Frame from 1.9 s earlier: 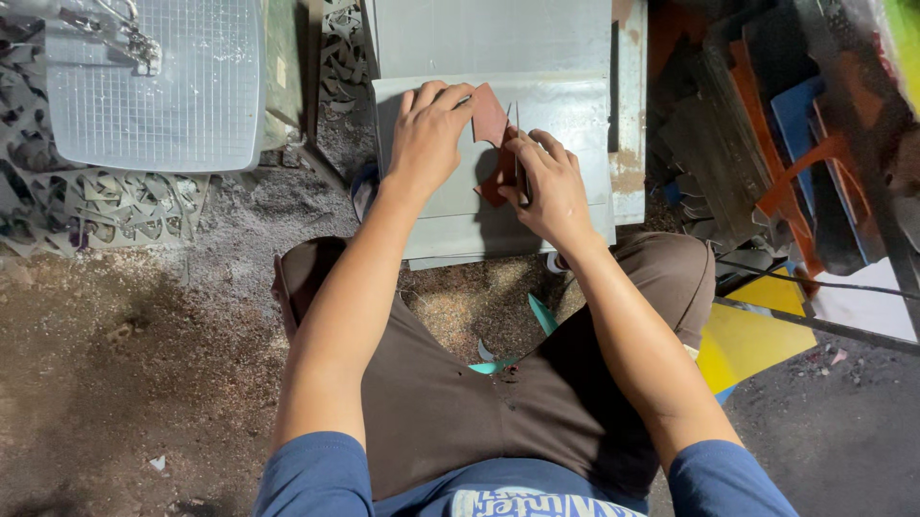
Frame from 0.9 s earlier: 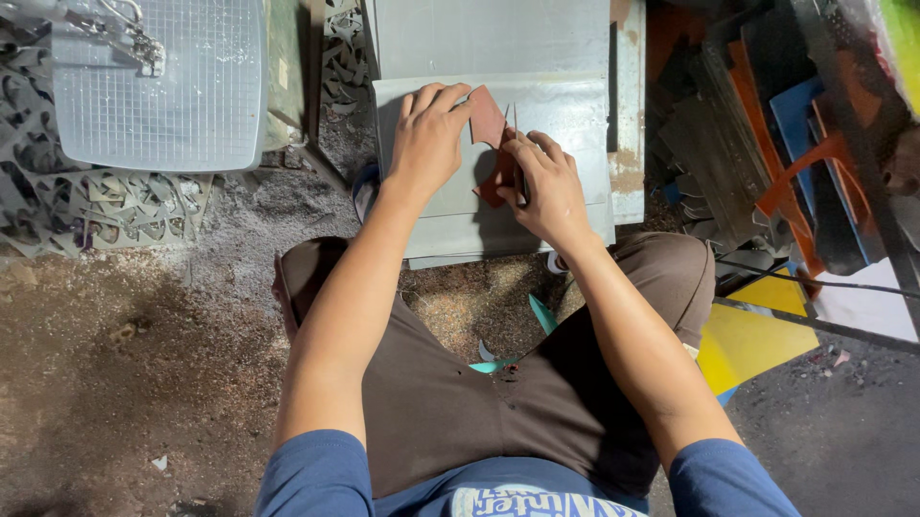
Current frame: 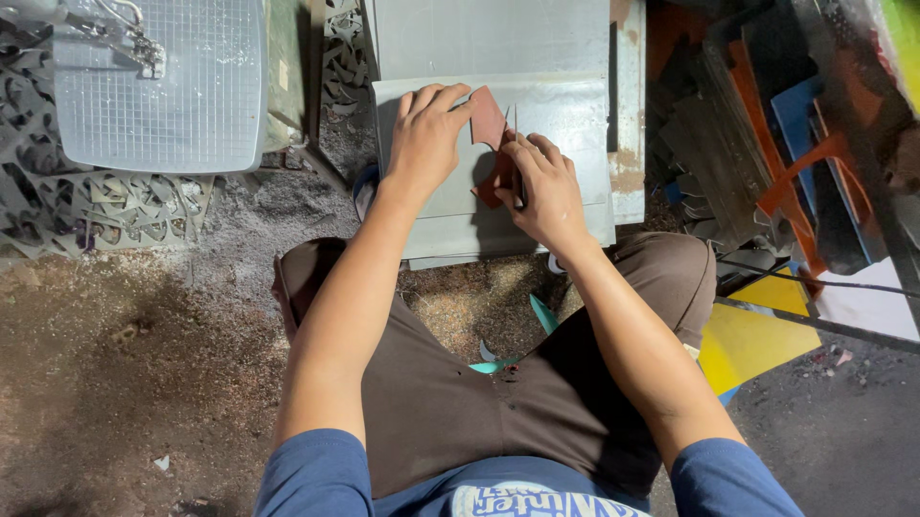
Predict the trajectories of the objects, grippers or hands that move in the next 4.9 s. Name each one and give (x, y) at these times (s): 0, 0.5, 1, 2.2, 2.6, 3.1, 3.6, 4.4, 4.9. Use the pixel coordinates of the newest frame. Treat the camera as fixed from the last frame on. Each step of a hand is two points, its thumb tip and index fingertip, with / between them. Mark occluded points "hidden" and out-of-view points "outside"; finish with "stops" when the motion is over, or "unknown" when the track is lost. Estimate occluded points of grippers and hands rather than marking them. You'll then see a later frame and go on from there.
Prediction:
wooden-handled awl: (517, 167) (518, 167) (517, 168) (516, 169) (516, 168) (514, 169) (567, 142) (524, 156) (521, 173)
left hand: (450, 127)/(471, 107) (449, 128)/(472, 107) (449, 127)/(470, 107) (477, 178)/(479, 117) (478, 178)/(479, 119) (479, 185)/(479, 120) (486, 184)/(486, 127) (488, 189)/(487, 127) (476, 167)/(482, 138)
right hand: (505, 195)/(507, 146) (504, 195)/(507, 145) (504, 196)/(505, 146) (502, 195)/(506, 145) (502, 196)/(505, 145) (503, 195)/(506, 144) (544, 139)/(541, 133) (505, 158)/(511, 150) (508, 167)/(511, 161)

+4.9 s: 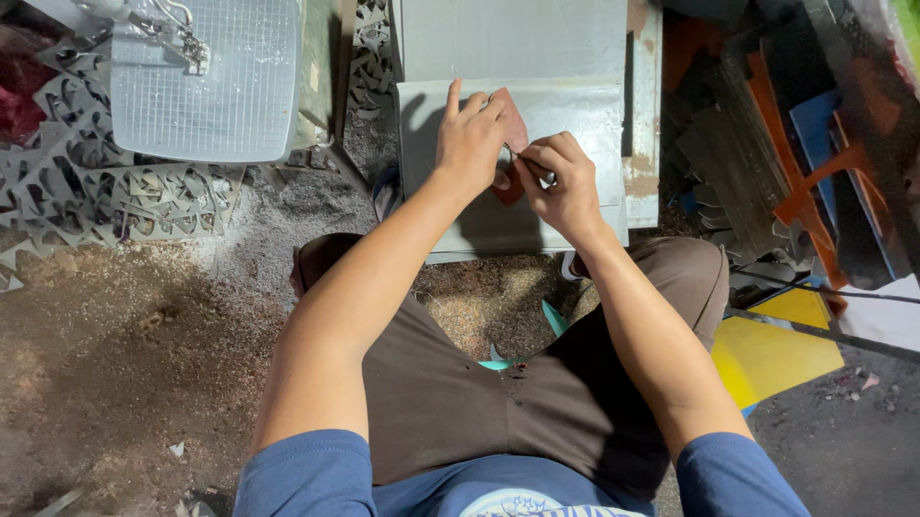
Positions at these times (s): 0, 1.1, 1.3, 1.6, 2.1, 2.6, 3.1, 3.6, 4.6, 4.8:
reddish-brown curved template: (516, 142) (516, 135) (512, 124) (511, 115) (508, 114) (507, 114) (512, 137) stops
wooden-handled awl: (533, 168) (522, 174) (517, 157) (514, 144) (514, 136) (508, 137) (541, 115) (535, 114) (532, 117) (536, 107)
left hand: (490, 163)/(497, 134) (494, 166)/(494, 132) (493, 164)/(495, 138) (499, 143)/(497, 133) (491, 170)/(496, 128) (498, 156)/(497, 113) (493, 168)/(490, 136) (499, 178)/(491, 121) stops
right hand: (520, 161)/(523, 155) (514, 171)/(520, 168) (507, 158)/(518, 159) (500, 148)/(515, 154) (503, 142)/(513, 151) (496, 144)/(509, 157) (531, 121)/(528, 134) (522, 122)/(523, 139) (519, 124)/(522, 143) (525, 116)/(530, 135)

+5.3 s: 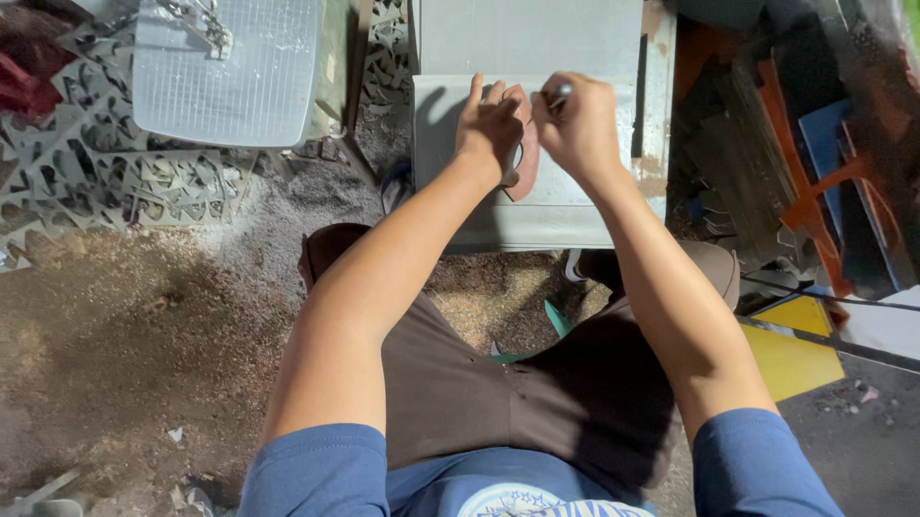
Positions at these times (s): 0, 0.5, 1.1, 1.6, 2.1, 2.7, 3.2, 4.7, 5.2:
reddish-brown curved template: (529, 142) (528, 150) (530, 148) (530, 150) (530, 149) (531, 152) (528, 155) (511, 131) (510, 133)
wooden-handled awl: (556, 98) (544, 230) (524, 226) (522, 228) (517, 231) (517, 232) (521, 237) (663, 118) (496, 58)
left hand: (508, 181)/(509, 114) (504, 156)/(511, 119) (498, 167)/(506, 134) (500, 165)/(509, 131) (502, 163)/(507, 133) (506, 155)/(507, 132) (502, 152)/(508, 131) (502, 172)/(512, 121) (514, 190)/(523, 137)
right hand: (537, 94)/(544, 101) (527, 222)/(530, 209) (511, 221)/(509, 204) (510, 221)/(510, 206) (507, 224)/(507, 209) (507, 225)/(506, 210) (515, 235)/(515, 221) (632, 93)/(630, 87) (493, 70)/(509, 79)

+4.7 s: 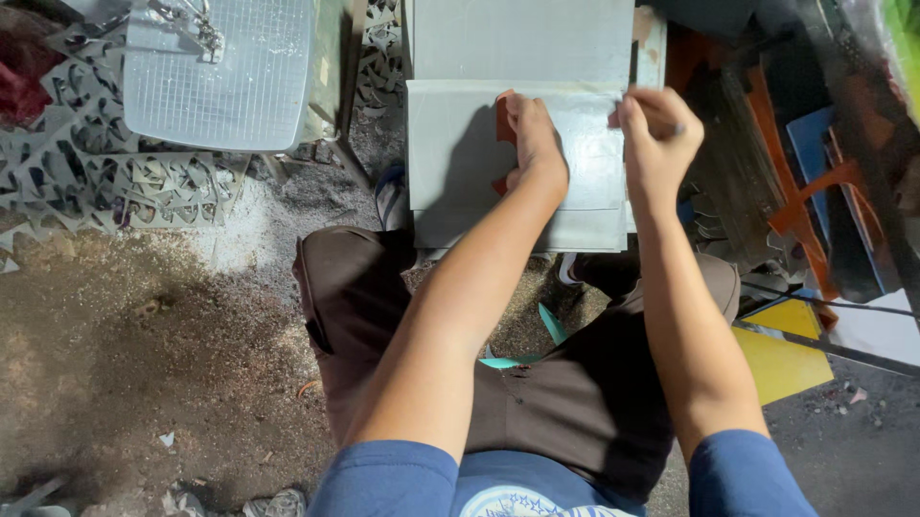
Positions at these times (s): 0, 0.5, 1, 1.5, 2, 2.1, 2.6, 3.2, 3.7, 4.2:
wooden-handled awl: (658, 126) (493, 67) (490, 79) (488, 80) (489, 78) (489, 78) (489, 79) (492, 67) (504, 43) (509, 34)
left hand: (500, 179)/(510, 128) (512, 197)/(520, 144) (515, 206)/(523, 158) (516, 209)/(526, 163) (516, 208)/(527, 162) (517, 207)/(527, 163) (517, 207)/(529, 163) (518, 200)/(533, 157) (517, 188)/(536, 143) (518, 184)/(540, 141)
right hand: (628, 102)/(626, 96) (490, 79)/(506, 88) (491, 92)/(504, 97) (490, 92)/(504, 100) (489, 91)/(504, 98) (489, 93)/(505, 101) (491, 92)/(505, 100) (496, 81)/(506, 89) (505, 57)/(516, 66) (506, 47)/(516, 58)

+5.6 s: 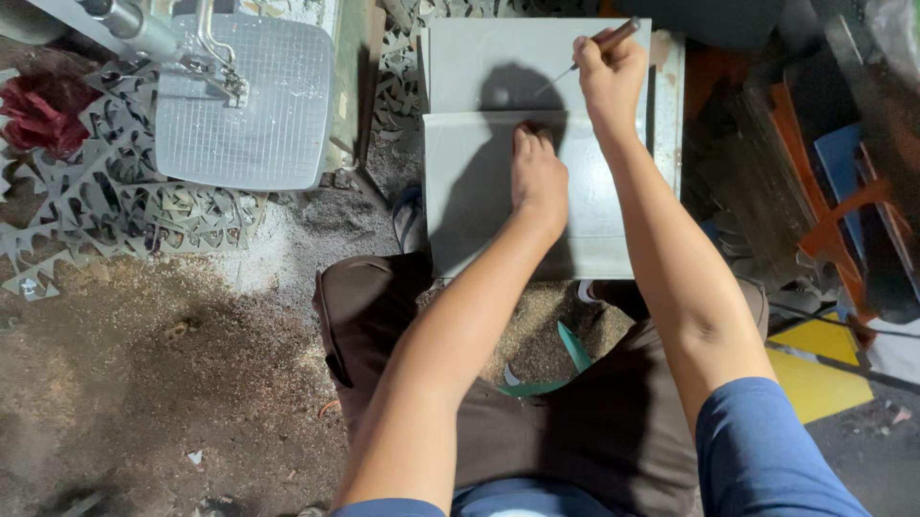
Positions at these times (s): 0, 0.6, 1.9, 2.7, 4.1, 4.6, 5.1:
reddish-brown curved template: (523, 132) (549, 176) (540, 174) (535, 172) hidden hidden hidden
wooden-handled awl: (599, 49) (595, 106) (592, 157) (591, 184) (545, 263) (534, 271) (534, 274)
left hand: (532, 194)/(535, 159) (529, 189)/(530, 172) (520, 179)/(522, 162) (515, 168)/(513, 138) (509, 168)/(505, 136) stops
right hand: (582, 38)/(579, 57) (576, 99)/(574, 108) (573, 148)/(571, 154) (573, 170)/(568, 173) (537, 244)/(539, 241) (526, 249)/(530, 246) (524, 254)/(524, 249)

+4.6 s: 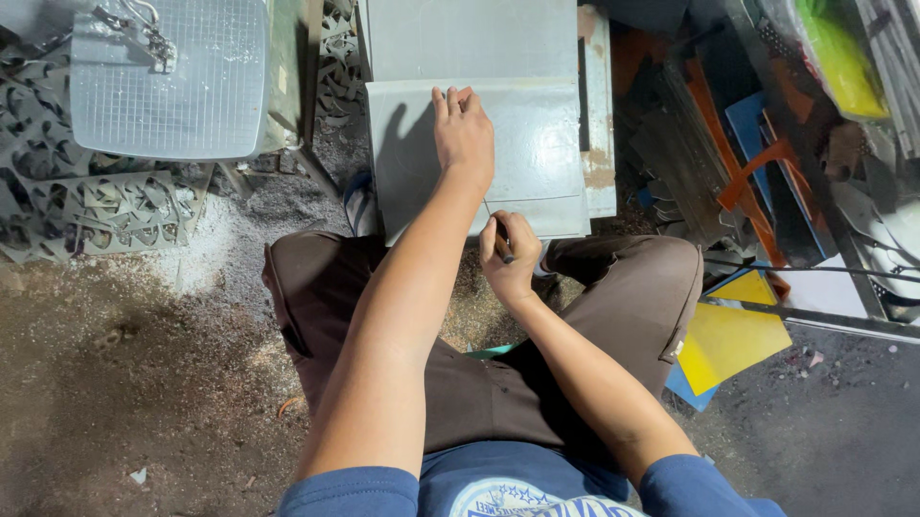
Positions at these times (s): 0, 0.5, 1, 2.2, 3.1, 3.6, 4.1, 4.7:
reddish-brown curved template: hidden hidden (467, 96) (507, 142) (532, 133) (530, 133) stops
wooden-handled awl: (500, 240) (501, 243) (590, 167) (582, 164) (552, 168) (546, 171) stops
left hand: (471, 150)/(467, 117) (471, 150)/(468, 109) (471, 154)/(466, 116) (510, 133)/(497, 97) (513, 123)/(493, 101) (496, 94)/(501, 93) (478, 105)/(505, 102) (478, 105)/(503, 103)
right hand: (492, 219)/(495, 216) (489, 223)/(490, 218) (579, 143)/(579, 130) (568, 153)/(567, 145) (540, 178)/(548, 143) (532, 188)/(539, 147) (526, 191)/(534, 146) (521, 190)/(533, 143)

